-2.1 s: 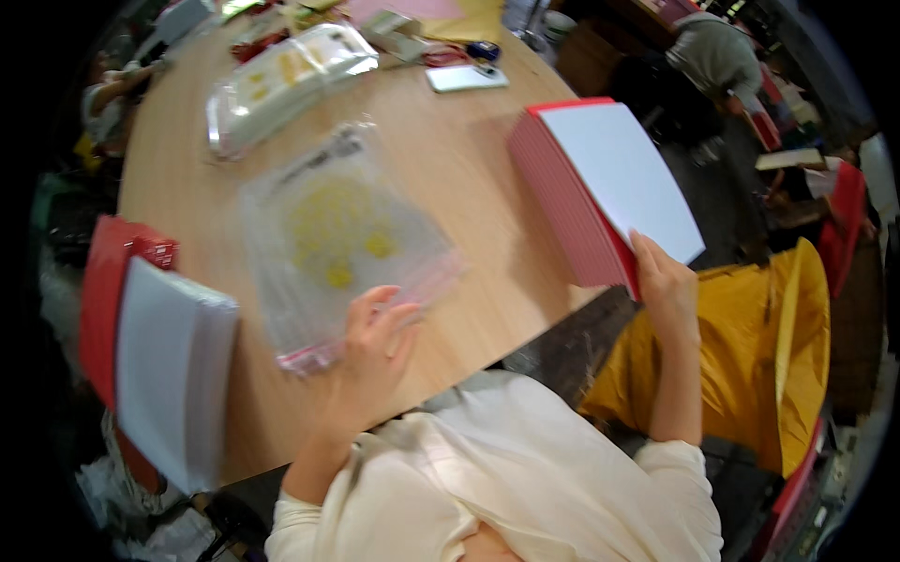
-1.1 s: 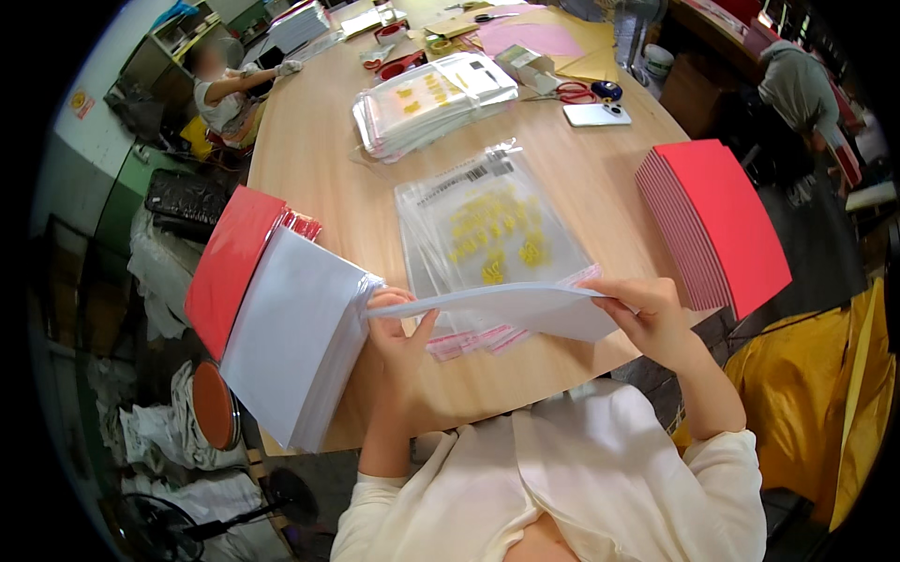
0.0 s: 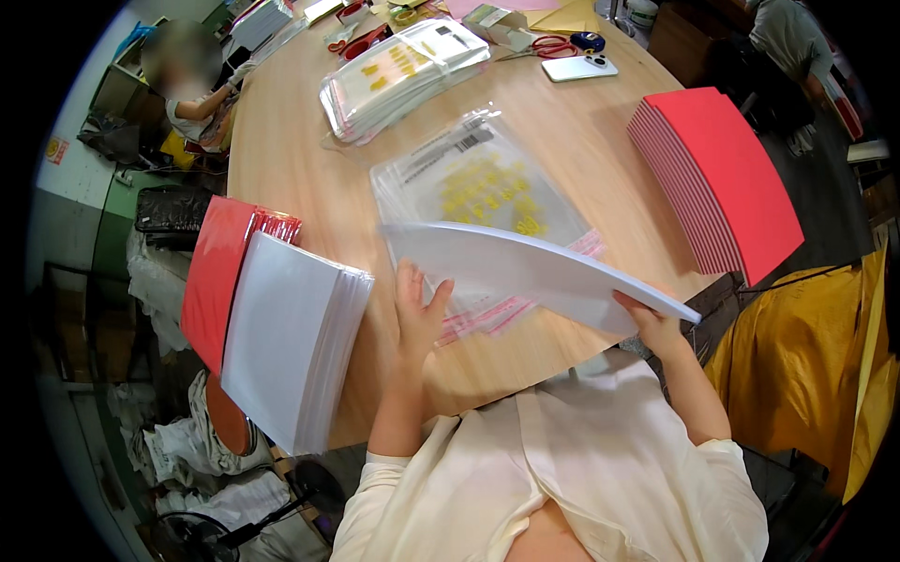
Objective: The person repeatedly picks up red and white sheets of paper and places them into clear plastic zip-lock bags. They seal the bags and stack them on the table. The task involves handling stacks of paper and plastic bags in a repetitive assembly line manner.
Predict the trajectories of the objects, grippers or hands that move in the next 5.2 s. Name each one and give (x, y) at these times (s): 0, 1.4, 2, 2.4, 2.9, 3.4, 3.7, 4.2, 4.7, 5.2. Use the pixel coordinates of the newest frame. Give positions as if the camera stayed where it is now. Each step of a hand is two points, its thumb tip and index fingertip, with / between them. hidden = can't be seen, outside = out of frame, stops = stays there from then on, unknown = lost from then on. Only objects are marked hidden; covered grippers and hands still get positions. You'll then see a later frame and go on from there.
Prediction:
white paper sheets: (534, 273) (586, 348) (589, 314) (587, 314) (587, 305) (579, 307) (583, 303) stops
clear plastic bag with yellow print: (485, 214) (478, 219) (469, 220) (467, 217) (466, 215) (464, 218) stops
left hand: (450, 280)/(424, 250) (467, 274)/(467, 264) (454, 307)/(450, 295) (470, 286)/(466, 264) (453, 296)/(452, 280) (450, 302)/(445, 289) (453, 308)/(433, 290) (461, 309)/(459, 298) stops
right hand: (622, 305)/(618, 285) (657, 371)/(651, 359) (653, 356)/(648, 345) (649, 350)/(645, 338) (646, 346)/(640, 335) stops

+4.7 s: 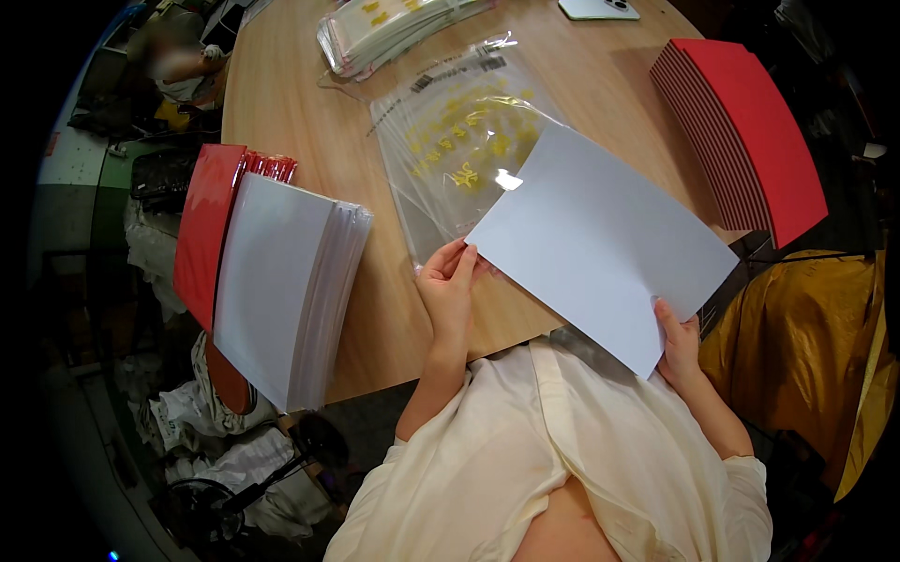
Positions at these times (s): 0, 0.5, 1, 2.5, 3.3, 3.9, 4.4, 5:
white paper sheets: (602, 244) (603, 243) (603, 250) (590, 214) outside (446, 141) (484, 146) (488, 157)
clear plastic bag with yellow print: (471, 148) (472, 152) (466, 162) (507, 181) (470, 92) (449, 147) (487, 153) (491, 162)
left hand: (468, 247)/(466, 237) (470, 247)/(465, 235) (469, 233)/(475, 226) (567, 307)/(577, 307) (388, 106)/(393, 107) (371, 111)/(362, 97) (473, 266)/(473, 264) (481, 274)/(469, 270)
right hand: (660, 302)/(657, 291) (660, 303)/(657, 290) (660, 303)/(654, 290) (659, 252)/(651, 246) (742, 41)/outside (533, 56)/(504, 13) (534, 231)/(531, 221) (516, 268)/(515, 268)

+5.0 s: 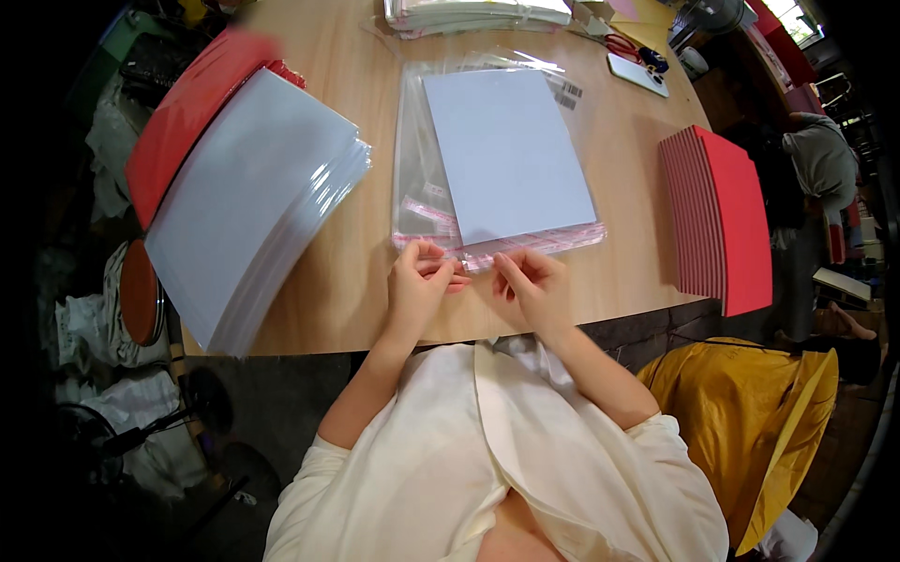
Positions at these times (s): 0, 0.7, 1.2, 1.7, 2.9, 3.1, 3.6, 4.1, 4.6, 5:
white paper sheets: (506, 155) (509, 155) (510, 158) (503, 169) (495, 167) (494, 166) (495, 166) (509, 105) (229, 204) (237, 191)
clear plastic bag with yellow print: (506, 160) (509, 160) (509, 164) (502, 174) (495, 167) (494, 166) (495, 166) (509, 105) (229, 204) (237, 191)
left hand: (454, 261)/(442, 254) (459, 272)/(450, 255) (446, 250)/(448, 244) (423, 251)/(421, 249) (460, 252)/(458, 207) (483, 268)/(486, 213) (490, 269)/(486, 214) (479, 286)/(475, 259) (205, 289)/(159, 282) (207, 280)/(181, 270)
right hand: (496, 265)/(493, 266) (470, 271)/(477, 263) (529, 262)/(530, 259) (654, 356)/(659, 352) (554, 248)/(566, 217) (532, 264)/(535, 216) (572, 142)/(566, 137) (587, 118)/(578, 90) (286, 255)/(289, 241) (305, 228)/(295, 176)

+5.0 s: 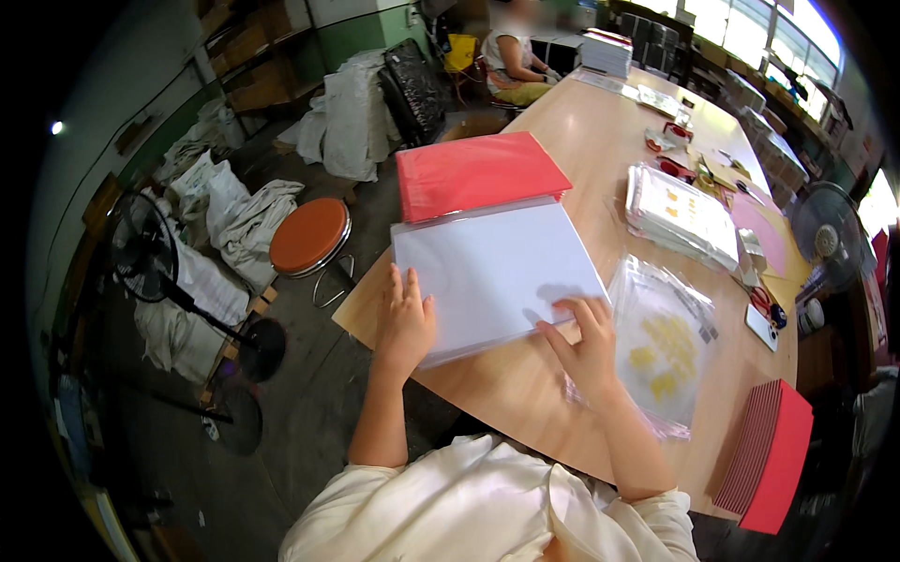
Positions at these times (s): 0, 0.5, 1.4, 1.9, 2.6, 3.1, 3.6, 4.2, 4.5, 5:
left hand: (430, 298)/(409, 272) (415, 285)/(393, 254) (423, 220)/(407, 193) (516, 337)/(518, 322) (669, 490)/(674, 491) (666, 482)/(672, 484) unknown
right hand: (542, 329)/(561, 296) (557, 326)/(575, 251) (544, 195)/(548, 178) (670, 362)/(679, 343) (740, 516)/(764, 503) (745, 508)/(756, 503) (751, 508)/(756, 504) (754, 507)/(758, 503) (754, 507)/(758, 503) (754, 510)/(763, 491)

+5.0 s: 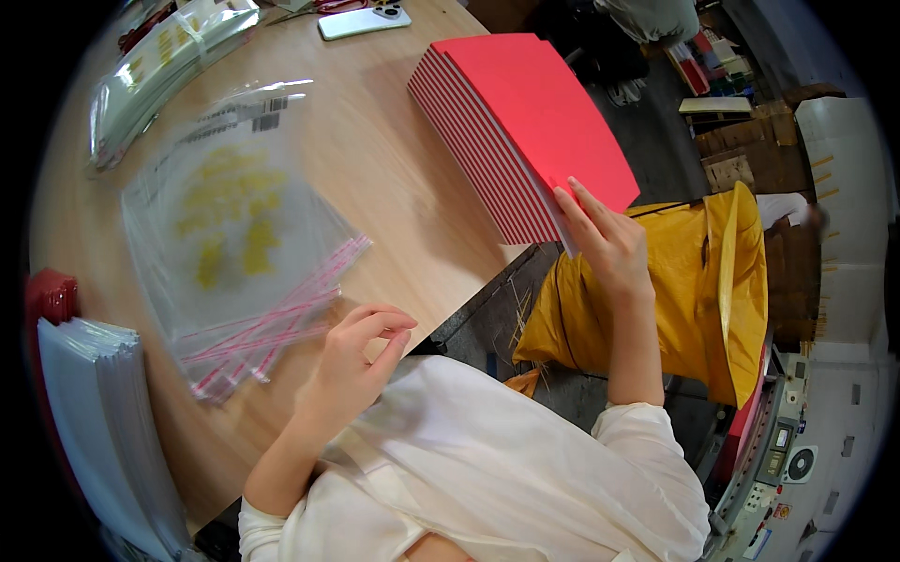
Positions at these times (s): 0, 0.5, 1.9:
red paper sheets: (541, 119) (587, 66) (283, 273)
left hand: (402, 335)/(410, 326) (353, 290)/(340, 239) (213, 321)/(194, 305)
right hand: (577, 215)/(564, 190) (691, 114)/(679, 79) (369, 265)/(366, 243)

